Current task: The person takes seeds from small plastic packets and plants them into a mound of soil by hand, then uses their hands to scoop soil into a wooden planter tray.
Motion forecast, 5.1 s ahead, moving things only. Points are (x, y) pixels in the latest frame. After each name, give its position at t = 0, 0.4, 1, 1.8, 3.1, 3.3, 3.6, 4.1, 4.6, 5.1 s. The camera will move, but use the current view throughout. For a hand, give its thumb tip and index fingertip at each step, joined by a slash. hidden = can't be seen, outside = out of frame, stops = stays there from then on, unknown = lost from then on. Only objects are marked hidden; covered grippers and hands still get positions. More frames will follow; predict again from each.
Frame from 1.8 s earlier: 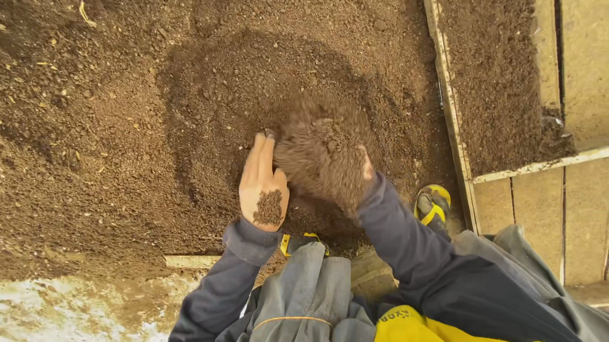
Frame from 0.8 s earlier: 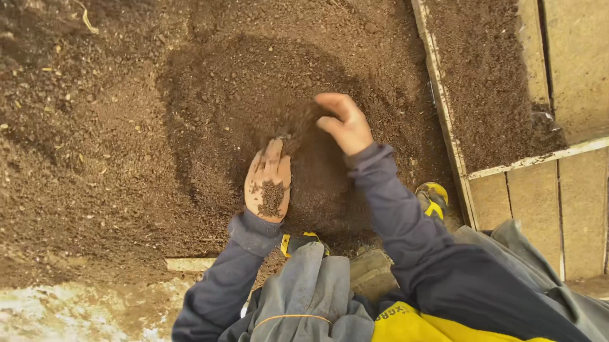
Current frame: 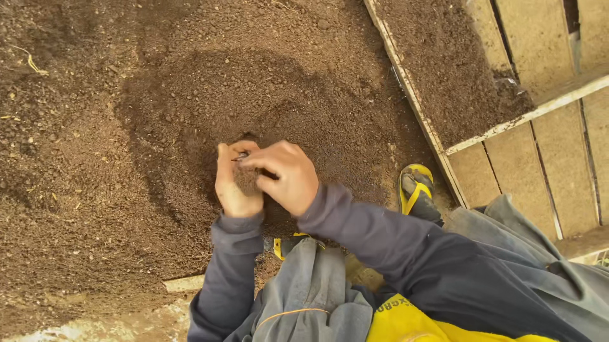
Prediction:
small clear plastic bag: (245, 176) (310, 155) hidden hidden hidden hidden hidden hidden hidden hidden
bunch of clear plastic bags: (508, 85) (508, 85) (427, 96) (342, 107) (320, 165) (318, 174) (368, 113) stops
small clear plastic bag: hidden hidden hidden hidden hidden (297, 145) (298, 162) (289, 151) (285, 167) (283, 181)
small clear plastic bag: hidden hidden hidden hidden hidden hidden hidden (319, 157) (372, 136) (372, 136)
left hand: (215, 152)/(239, 142) (259, 152)/(265, 129) (283, 150)/(308, 144) (248, 180)/(274, 172) (306, 153)/(305, 159) (282, 143)/(286, 158) (291, 153)/(292, 154) (280, 160)/(286, 162) (274, 168)/(277, 170) (282, 191)/(282, 198)
right hand: (249, 176)/(244, 158) (318, 159)/(312, 130) (504, 84)/(493, 76) (332, 119)/(334, 102) (330, 161)/(331, 155) (325, 159)/(325, 148) (305, 148)/(295, 123) (319, 136)/(334, 140) (296, 160)/(298, 161) (278, 169)/(276, 165)

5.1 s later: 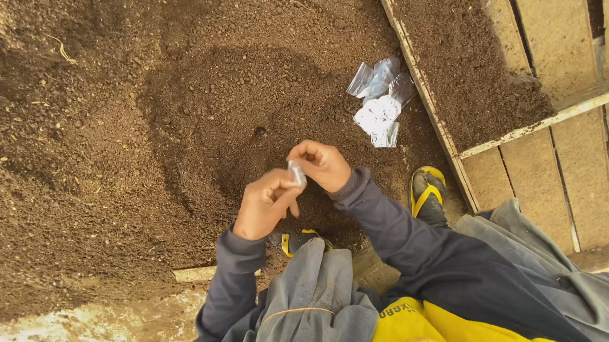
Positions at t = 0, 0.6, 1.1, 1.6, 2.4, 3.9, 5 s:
small clear plastic bag: (296, 174) hidden hidden hidden hidden (283, 160) hidden
left hand: (295, 182)/(295, 189) (276, 155)/(274, 155) (258, 158)/(267, 176) (255, 141)/(237, 127) (270, 142)/(255, 120) (260, 139)/(278, 131) (345, 143)/(349, 127)
right hand: (292, 162)/(290, 158) (329, 112)/(317, 99) (302, 49)/(282, 52) (257, 120)/(229, 109) (272, 133)/(263, 114) (294, 154)/(286, 138) (440, 64)/(432, 46)

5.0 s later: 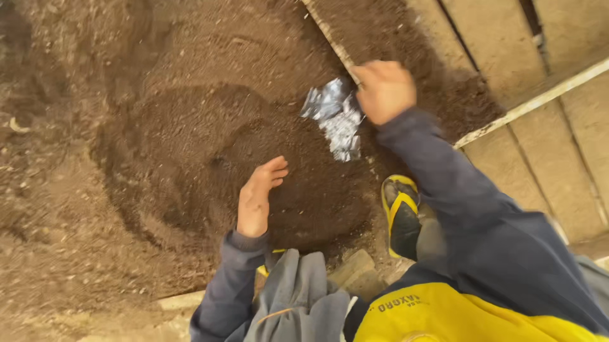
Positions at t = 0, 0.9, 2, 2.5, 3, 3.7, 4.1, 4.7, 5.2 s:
small clear plastic bag: (312, 104) (246, 166) hidden hidden (228, 195) (242, 173) (236, 179) (228, 187) (457, 74)
left hand: (265, 179)/(278, 160) (201, 174)/(210, 178) (220, 199)/(218, 198) (225, 210)/(226, 203) (202, 216)/(199, 197) (205, 195)/(203, 175) (199, 184)/(193, 166) (190, 183)/(217, 174) (233, 175)/(256, 158)
right hand: (366, 88)/(356, 73) (282, 125)/(277, 107) (227, 138)/(224, 132) (217, 135)/(215, 130) (154, 128)/(151, 135) (241, 171)/(226, 150) (203, 169)/(196, 163) (208, 200)/(204, 181) (455, 77)/(446, 66)

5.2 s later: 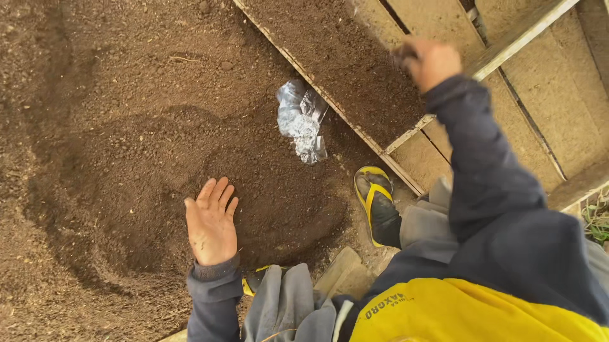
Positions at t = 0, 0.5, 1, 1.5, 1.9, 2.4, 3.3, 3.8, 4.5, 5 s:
small clear plastic bag: hidden hidden (241, 186) (209, 213) (170, 232) hidden hidden (161, 214) (176, 202) (154, 226)
left hand: (186, 206)/(212, 180) (184, 213)/(216, 190) (239, 205)/(212, 184) (183, 225)/(183, 217) (181, 237)/(179, 222) (187, 216)/(184, 220) (121, 236)/(124, 213) (178, 234)/(172, 221) (187, 228)/(184, 216) (166, 222)/(146, 214)
right hand: (399, 63)/(388, 52) (381, 76)/(374, 53) (243, 173)/(245, 163) (209, 216)/(206, 203) (285, 181)/(279, 166) (204, 152)/(208, 141) (144, 183)/(151, 189) (182, 172)/(180, 170) (203, 174)/(197, 160) (181, 198)/(164, 181)

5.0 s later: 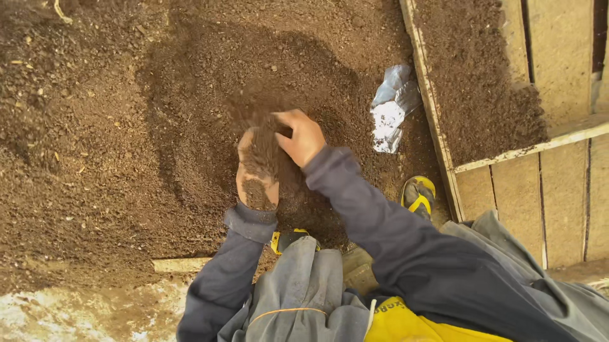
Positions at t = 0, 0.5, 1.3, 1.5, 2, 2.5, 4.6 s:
small clear plastic bag: (262, 147) (278, 139) (482, 94) (524, 84) stops
small clear plastic bag: (386, 141) (386, 141) (386, 141) (386, 141) (356, 155) (317, 173) hidden
left hand: (277, 149)/(262, 132) (272, 130)/(291, 119) (333, 139)/(343, 129) (327, 155)/(336, 140) (366, 186)/(378, 166) (312, 172)/(313, 173) (218, 147)/(217, 117)
right hand: (278, 132)/(272, 109) (295, 156)/(298, 120) (518, 85)/(517, 71) (474, 115)/(477, 95) (364, 185)/(369, 180) (328, 166)/(322, 136) (286, 142)/(261, 109)

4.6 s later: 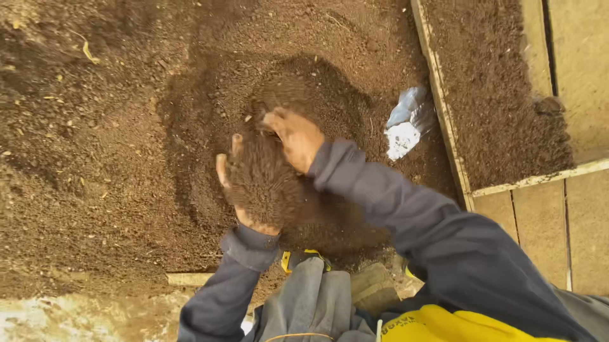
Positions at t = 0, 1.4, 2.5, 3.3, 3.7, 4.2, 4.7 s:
small clear plastic bag: hidden (275, 139) (428, 155) (556, 100) stops
small clear plastic bag: (407, 105) (407, 105) (407, 105) (407, 105) (379, 154) (345, 178) (320, 168)
left hand: (233, 171)/(233, 142) (273, 167)/(271, 150) (333, 176)/(337, 150) (361, 192)/(368, 180) (377, 188)/(378, 156) (344, 185)/(340, 163) (314, 166)/(317, 161)
right hand: (300, 166)/(276, 134) (312, 147)/(302, 127) (434, 155)/(424, 139) (501, 111)/(499, 90) (393, 149)/(399, 148) (349, 178)/(350, 174) (359, 149)/(357, 132)

